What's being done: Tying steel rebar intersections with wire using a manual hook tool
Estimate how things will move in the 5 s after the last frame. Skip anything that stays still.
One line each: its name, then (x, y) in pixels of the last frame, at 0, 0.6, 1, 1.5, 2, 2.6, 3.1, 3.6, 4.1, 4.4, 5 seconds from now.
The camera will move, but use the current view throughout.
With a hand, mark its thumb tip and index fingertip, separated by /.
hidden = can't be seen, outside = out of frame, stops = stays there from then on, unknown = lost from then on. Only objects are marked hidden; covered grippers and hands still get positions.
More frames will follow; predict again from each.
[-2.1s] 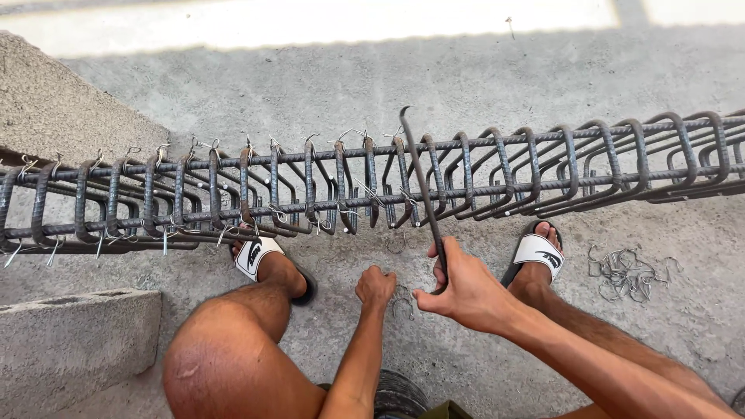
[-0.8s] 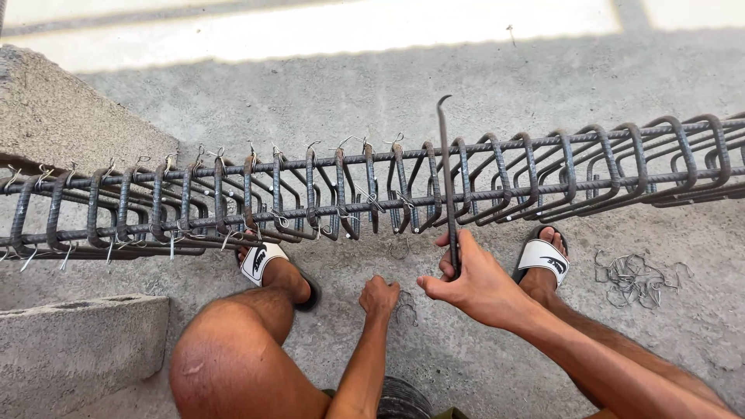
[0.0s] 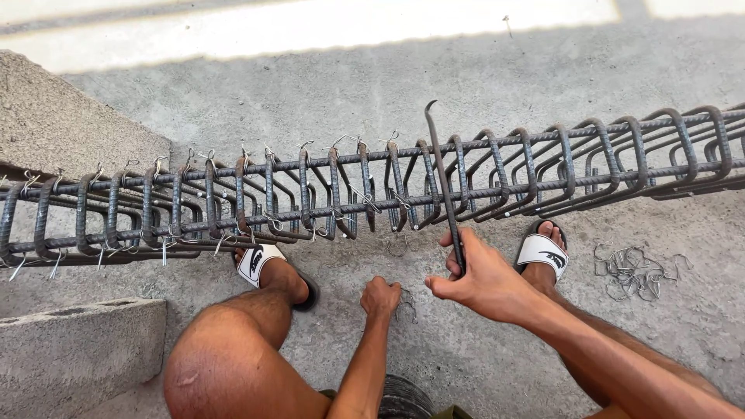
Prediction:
T-handled steel hook tool: (446, 196) (457, 206) (454, 207) (482, 191) (482, 190) (551, 167) (544, 164) (532, 152) stops
small bunch of bent tie wires: (404, 303) (404, 303) (404, 303) (404, 303) (401, 296) hidden hidden (441, 251) (451, 211) (452, 180) (450, 196)
left hand: (395, 287)/(387, 293) (395, 289)/(387, 293) (395, 288)/(387, 293) (396, 289)/(388, 293) (397, 286)/(391, 291) (441, 326)/(430, 305) (468, 313)/(432, 302) (461, 234)/(467, 221) (458, 202)/(459, 178) (455, 165)/(456, 152) (447, 174)/(446, 211)
right hand: (433, 290)/(445, 251) (448, 303)/(463, 261) (448, 302)/(463, 260) (460, 284)/(476, 244) (471, 272)/(482, 230) (496, 253)/(523, 204) (499, 215)/(544, 155) (519, 191)/(542, 155) (463, 225)/(466, 214) (466, 186)/(463, 178) (450, 199)/(468, 213)

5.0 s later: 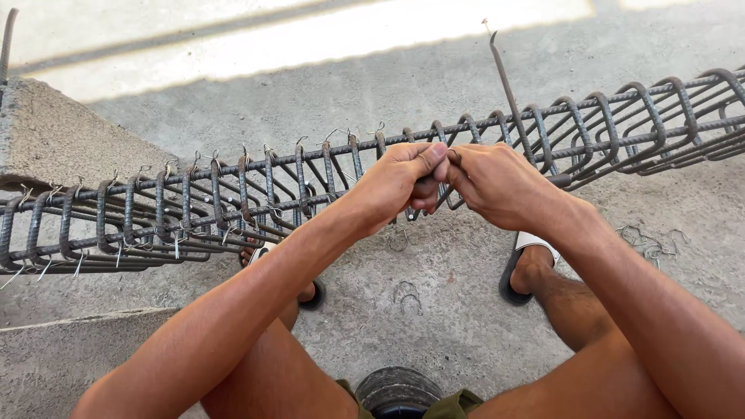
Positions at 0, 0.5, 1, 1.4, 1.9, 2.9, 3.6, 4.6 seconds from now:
folded steel tie wire: (449, 152) (432, 197) (434, 212) (430, 224) (429, 214) (438, 216) hidden (351, 310)
small bunch of bent tie wires: (443, 157) (423, 198) (425, 211) (418, 220) (420, 218) (425, 215) hidden hidden
left hand: (441, 142)/(442, 176) (417, 195)/(403, 222) (413, 205)/(388, 230) (412, 220)/(385, 239) (417, 218)/(399, 245) (430, 204)/(417, 238) (515, 98)/(464, 122) (652, 172)/(643, 182)
right hand: (445, 167)/(463, 181) (465, 202)/(457, 204) (448, 210)/(458, 259) (443, 226)/(430, 255) (452, 223)/(447, 227) (473, 222)/(457, 220) (456, 219)/(447, 226) (333, 345)/(321, 329)

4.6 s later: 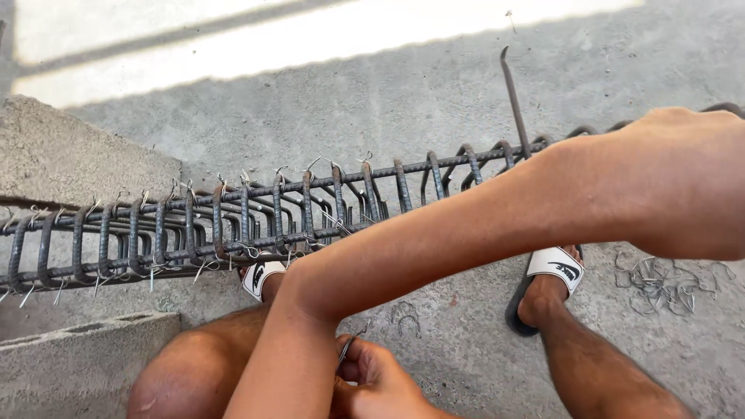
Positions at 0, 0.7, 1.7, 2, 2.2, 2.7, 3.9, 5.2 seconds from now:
folded steel tie wire: (348, 346) (347, 339) (414, 272) (411, 274) (415, 267) (413, 255) (394, 213) (408, 200)
left hand: (708, 231)/(696, 241) (662, 211)/(657, 225) (447, 226)/(404, 216) (455, 214)/(405, 211) (454, 214)/(406, 213) (442, 194)/(393, 229) (409, 141)/(391, 151) (398, 147)/(404, 157)
right hand: (327, 385)/(316, 365) (329, 377)/(341, 359) (404, 291)/(405, 288) (399, 295)/(407, 293) (409, 292)/(413, 291) (414, 280)/(413, 281) (497, 193)/(493, 190) (444, 180)/(449, 174)

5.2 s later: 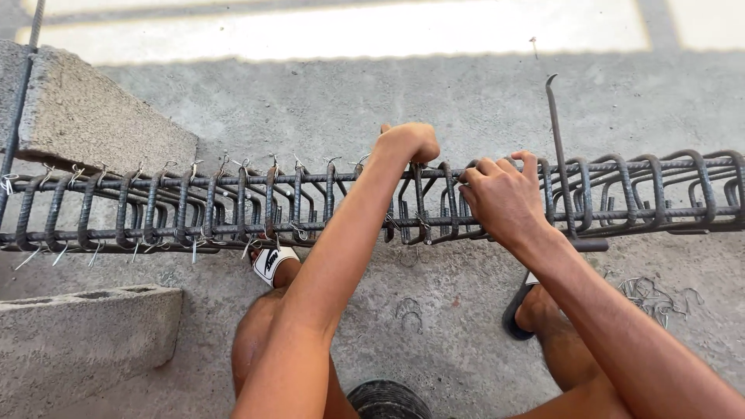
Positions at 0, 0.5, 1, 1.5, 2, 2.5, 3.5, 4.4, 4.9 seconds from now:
T-handled steel hook tool: (561, 166) (561, 166) (561, 166) (561, 166) (561, 166) (561, 166) (561, 166) (558, 166) (565, 196)
folded steel tie wire: (421, 204) (423, 195) (420, 189) (419, 181) (440, 134) (452, 146) hidden hidden (468, 152)
left hand: (420, 151)/(422, 162) (442, 135)/(437, 135) (423, 145)/(423, 142) (428, 135)/(434, 137) (435, 145)/(445, 142) (459, 156)/(457, 148) (460, 154)/(441, 160) (458, 136)/(449, 151) (455, 143)/(450, 143)
right hand: (465, 188)/(471, 183) (482, 177)/(472, 176) (471, 176)/(466, 170) (465, 169)/(466, 168) (457, 155)/(459, 138) (465, 150)/(464, 131) (519, 153)/(520, 141) (555, 183)/(571, 187) (614, 229)/(641, 217)

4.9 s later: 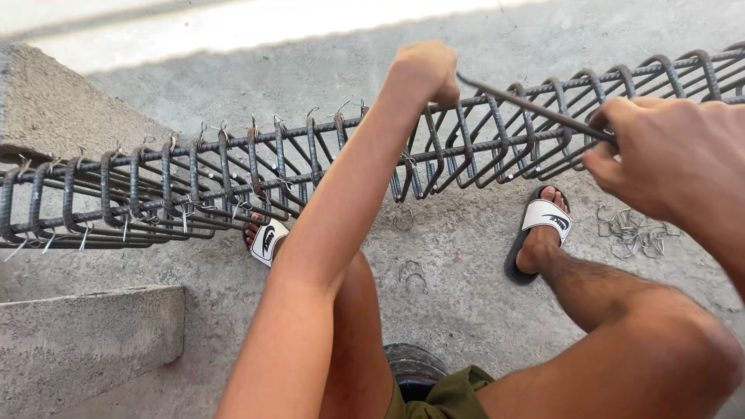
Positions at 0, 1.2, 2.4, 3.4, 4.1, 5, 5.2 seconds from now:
T-handled steel hook tool: (547, 114) (519, 141) (490, 192) (485, 198) (474, 209) (481, 199) (479, 197)
folded steel tie wire: (449, 102) hidden hidden (432, 113) hidden hidden hidden
left hand: (435, 96)/(431, 97) (437, 99)/(435, 97) (443, 101)/(455, 85) (430, 95)/(431, 94) (427, 100)/(428, 103) stops
right hand: (599, 147)/(623, 131) (574, 159)/(555, 152) (518, 280)/(513, 212) (551, 253)/(500, 229) (514, 285)/(482, 242) (496, 253)/(503, 239) (496, 253)/(504, 237)

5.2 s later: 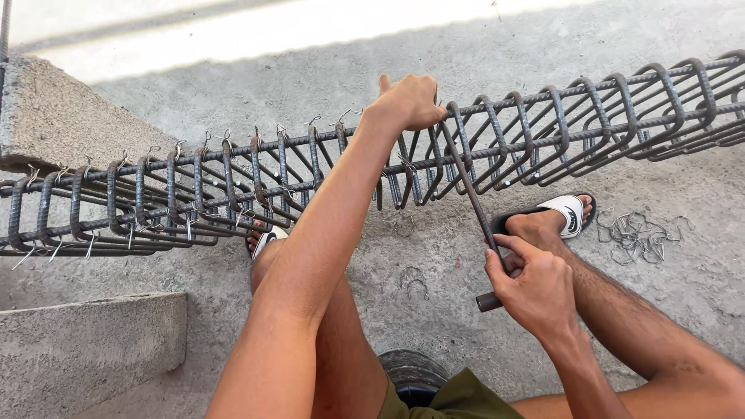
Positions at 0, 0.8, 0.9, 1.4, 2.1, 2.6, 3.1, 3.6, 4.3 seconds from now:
T-handled steel hook tool: (474, 203) (465, 210) (465, 210) (469, 204) (510, 197) (489, 217) (486, 217) (446, 204) (429, 194)
folded steel tie wire: hidden (430, 127) (429, 128) (428, 118) hidden hidden hidden (424, 113) (424, 113)
small bunch of bent tie wires: (436, 94) (426, 94) (424, 94) (421, 90) hidden hidden hidden (421, 70) (393, 66)
left hand: (437, 108)/(428, 114) (416, 107)/(421, 112) (412, 107)/(420, 110) (412, 102)/(416, 112) (453, 112)/(422, 115) (443, 112)/(423, 107) (443, 115)/(419, 108) (443, 80)/(416, 94) (389, 74)/(385, 80)
right hand: (492, 257)/(500, 242) (483, 261)/(474, 252) (485, 259)/(474, 251) (491, 256)/(496, 238) (516, 254)/(520, 234) (499, 276)/(498, 257) (488, 276)/(482, 261) (445, 253)/(441, 248) (434, 235)/(435, 227)

